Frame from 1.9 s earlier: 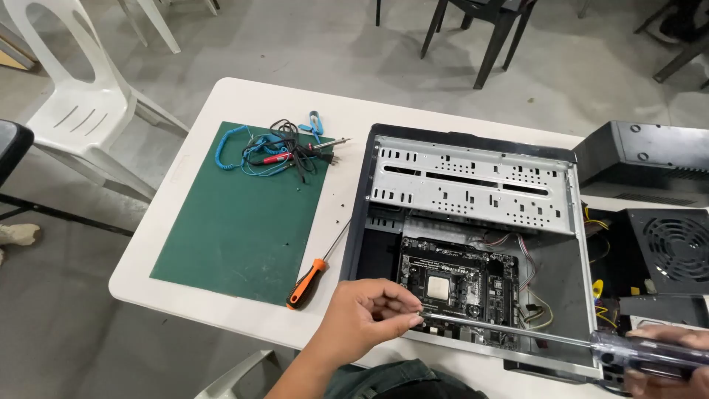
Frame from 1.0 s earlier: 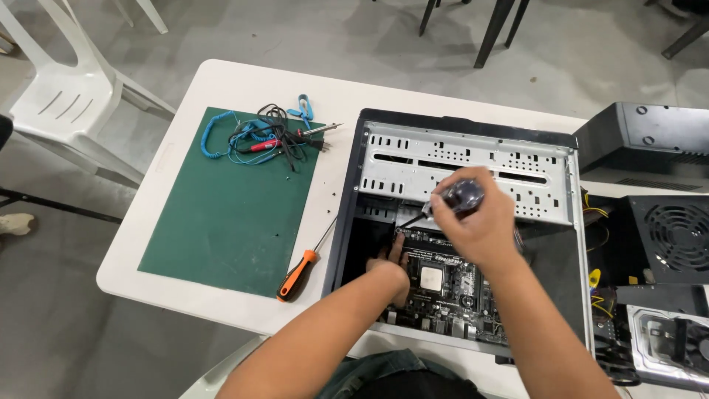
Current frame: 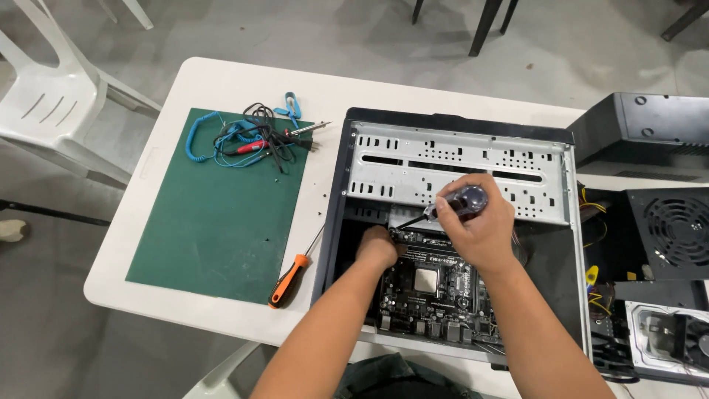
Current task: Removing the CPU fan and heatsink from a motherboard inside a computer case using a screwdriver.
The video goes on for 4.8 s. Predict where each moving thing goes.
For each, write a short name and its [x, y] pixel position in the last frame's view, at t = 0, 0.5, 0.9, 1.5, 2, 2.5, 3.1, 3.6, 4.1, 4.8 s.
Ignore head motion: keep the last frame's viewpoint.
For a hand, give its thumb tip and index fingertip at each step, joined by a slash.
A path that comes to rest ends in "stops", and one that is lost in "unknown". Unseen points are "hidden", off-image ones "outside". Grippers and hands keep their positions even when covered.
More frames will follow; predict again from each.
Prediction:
long screwdriver with clear dark handle: [441, 209] [443, 208] [439, 209] [412, 207] [398, 215] [412, 219] [409, 217] [414, 205] stops
left hand: [393, 249]/[390, 247] [398, 246]/[388, 246] [398, 245]/[388, 244] [399, 247]/[384, 243] [402, 244]/[385, 240] [341, 241]/[347, 216] [317, 242]/[323, 240] [277, 200]/[279, 175] [277, 194]/[282, 189] [377, 264]/[363, 259]
right hand: [440, 196]/[453, 191] [442, 194]/[453, 189] [438, 198]/[451, 191] [406, 214]/[411, 193] [400, 205]/[402, 189] [417, 205]/[430, 186] [413, 207]/[419, 185] [418, 195]/[429, 187] [463, 222]/[426, 206] [415, 213]/[427, 199]

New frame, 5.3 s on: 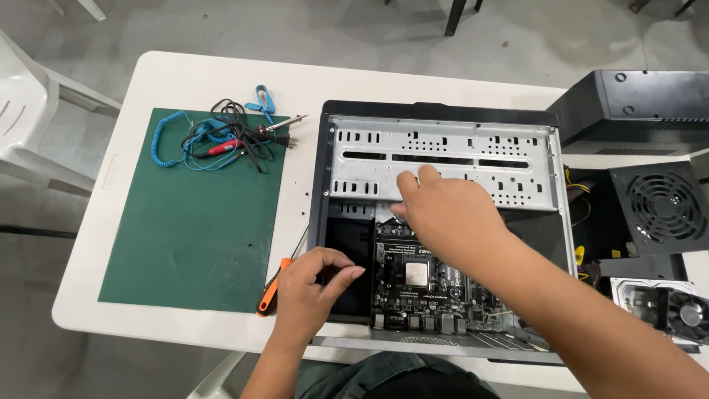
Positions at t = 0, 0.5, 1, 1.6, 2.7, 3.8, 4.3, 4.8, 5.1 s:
long screwdriver with clear dark handle: [397, 216] [396, 212] [406, 213] [461, 231] [561, 345] hidden hidden [591, 335] [593, 329]
small screw: hidden hidden hidden hidden [385, 291] [409, 272] hidden hidden hidden
left hand: [360, 269]/[349, 270] [361, 268]/[351, 267] [363, 268]/[352, 271] [346, 271]/[346, 259] [381, 283]/[390, 289] [405, 264]/[417, 266] [406, 250]/[414, 242] [450, 250]/[453, 238] [439, 246]/[449, 236]
right hand: [394, 209]/[418, 194] [414, 221]/[399, 205] [406, 211]/[430, 201] [469, 227]/[476, 226] [658, 373]/[645, 341] unknown

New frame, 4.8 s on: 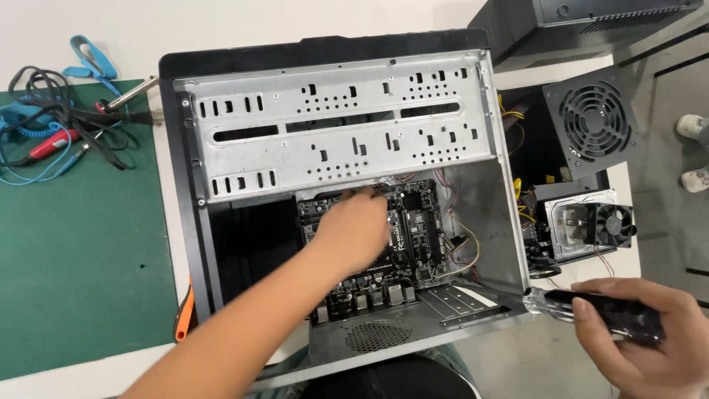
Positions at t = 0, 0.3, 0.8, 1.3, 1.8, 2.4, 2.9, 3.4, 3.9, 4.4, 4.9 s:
long screwdriver with clear dark handle: [536, 301] [538, 297] [519, 286] [518, 286] [516, 292] [515, 288] [515, 308] [510, 316] [513, 315] [515, 318] [522, 320]
left hand: [381, 231]/[384, 212] [371, 219]/[381, 203] [369, 222]/[374, 197] [373, 230]/[375, 196] [408, 297]/[391, 275] [357, 374]/[334, 347] [358, 377]/[338, 346] [357, 377]/[337, 340] [355, 376]/[337, 340] [356, 378]/[337, 340] outside
right hand: [576, 301]/[585, 296] [580, 298]/[599, 284] [553, 273]/[575, 263] [551, 274]/[573, 264] [534, 292]/[567, 285] [541, 291]/[552, 284] [539, 314]/[553, 283] [550, 326]/[538, 308] [542, 315]/[542, 294] [539, 318]/[564, 305] [549, 317]/[563, 302]

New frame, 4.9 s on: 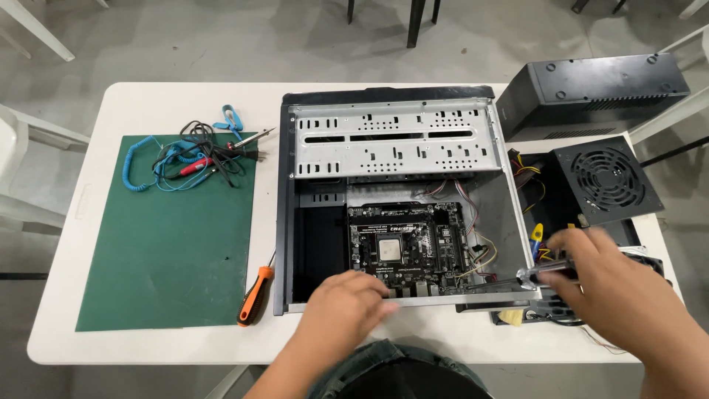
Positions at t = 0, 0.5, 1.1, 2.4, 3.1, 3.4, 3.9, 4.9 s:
left hand: [401, 313]/[387, 311] outside [396, 307]/[397, 284] [363, 275]/[357, 267] [221, 243]/[229, 239] [206, 260]/[207, 251] [230, 244]/[232, 234] [285, 207]/[288, 193]
right hand: [548, 269]/[562, 263] [565, 290]/[553, 260] [551, 270]/[561, 267] [542, 270]/[542, 256] [543, 269]/[561, 258] [554, 268]/[563, 256] [559, 274]/[576, 275] [554, 278]/[569, 264]

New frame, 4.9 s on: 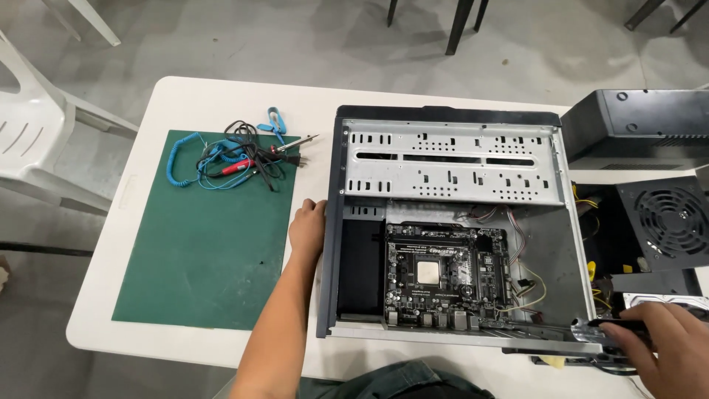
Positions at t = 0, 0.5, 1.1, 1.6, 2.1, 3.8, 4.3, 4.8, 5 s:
long screwdriver with clear dark handle: [580, 328] [584, 329] [580, 327] [579, 320] [647, 373] hidden hidden [613, 358] [574, 328]
small screw: [318, 210] [318, 210] [318, 210] hidden hidden [489, 323] [494, 294] hidden hidden
left hand: [321, 216]/[324, 203] [317, 208]/[318, 207] [298, 216]/[301, 211] [315, 213]/[314, 200] [303, 218]/[303, 216] [497, 332]/[465, 286] [506, 303]/[469, 270] [403, 255]/[407, 234] [413, 265]/[417, 254]
right hand: [609, 329]/[627, 315] [613, 329]/[626, 315] [620, 341]/[612, 329] [614, 314]/[625, 312] outside unknown

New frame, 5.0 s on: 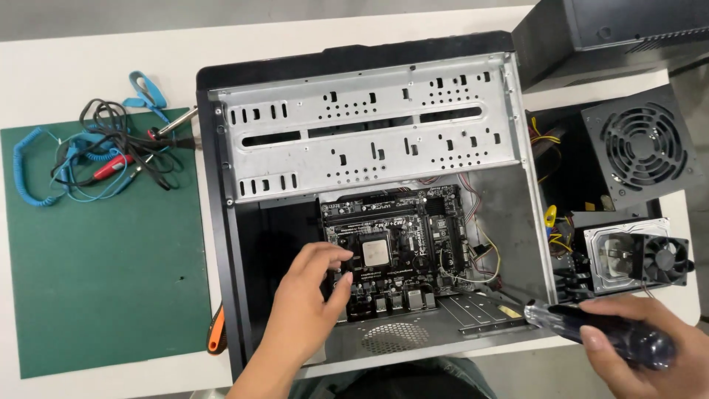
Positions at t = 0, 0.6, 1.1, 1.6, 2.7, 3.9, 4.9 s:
long screwdriver with clear dark handle: [537, 315] [512, 310] [508, 312] [509, 315] [498, 310] [508, 320] [497, 309]
left hand: [348, 277]/[353, 260] [349, 278]/[352, 263] [348, 280]/[352, 265] [349, 281]/[351, 265] [355, 303]/[345, 287] stops
right hand: [585, 329]/[588, 311] [550, 318]/[556, 303] [547, 323]/[551, 303] [545, 324]/[551, 305] [526, 320]/[516, 306] [529, 284]/[561, 288] [512, 305]/[531, 278]

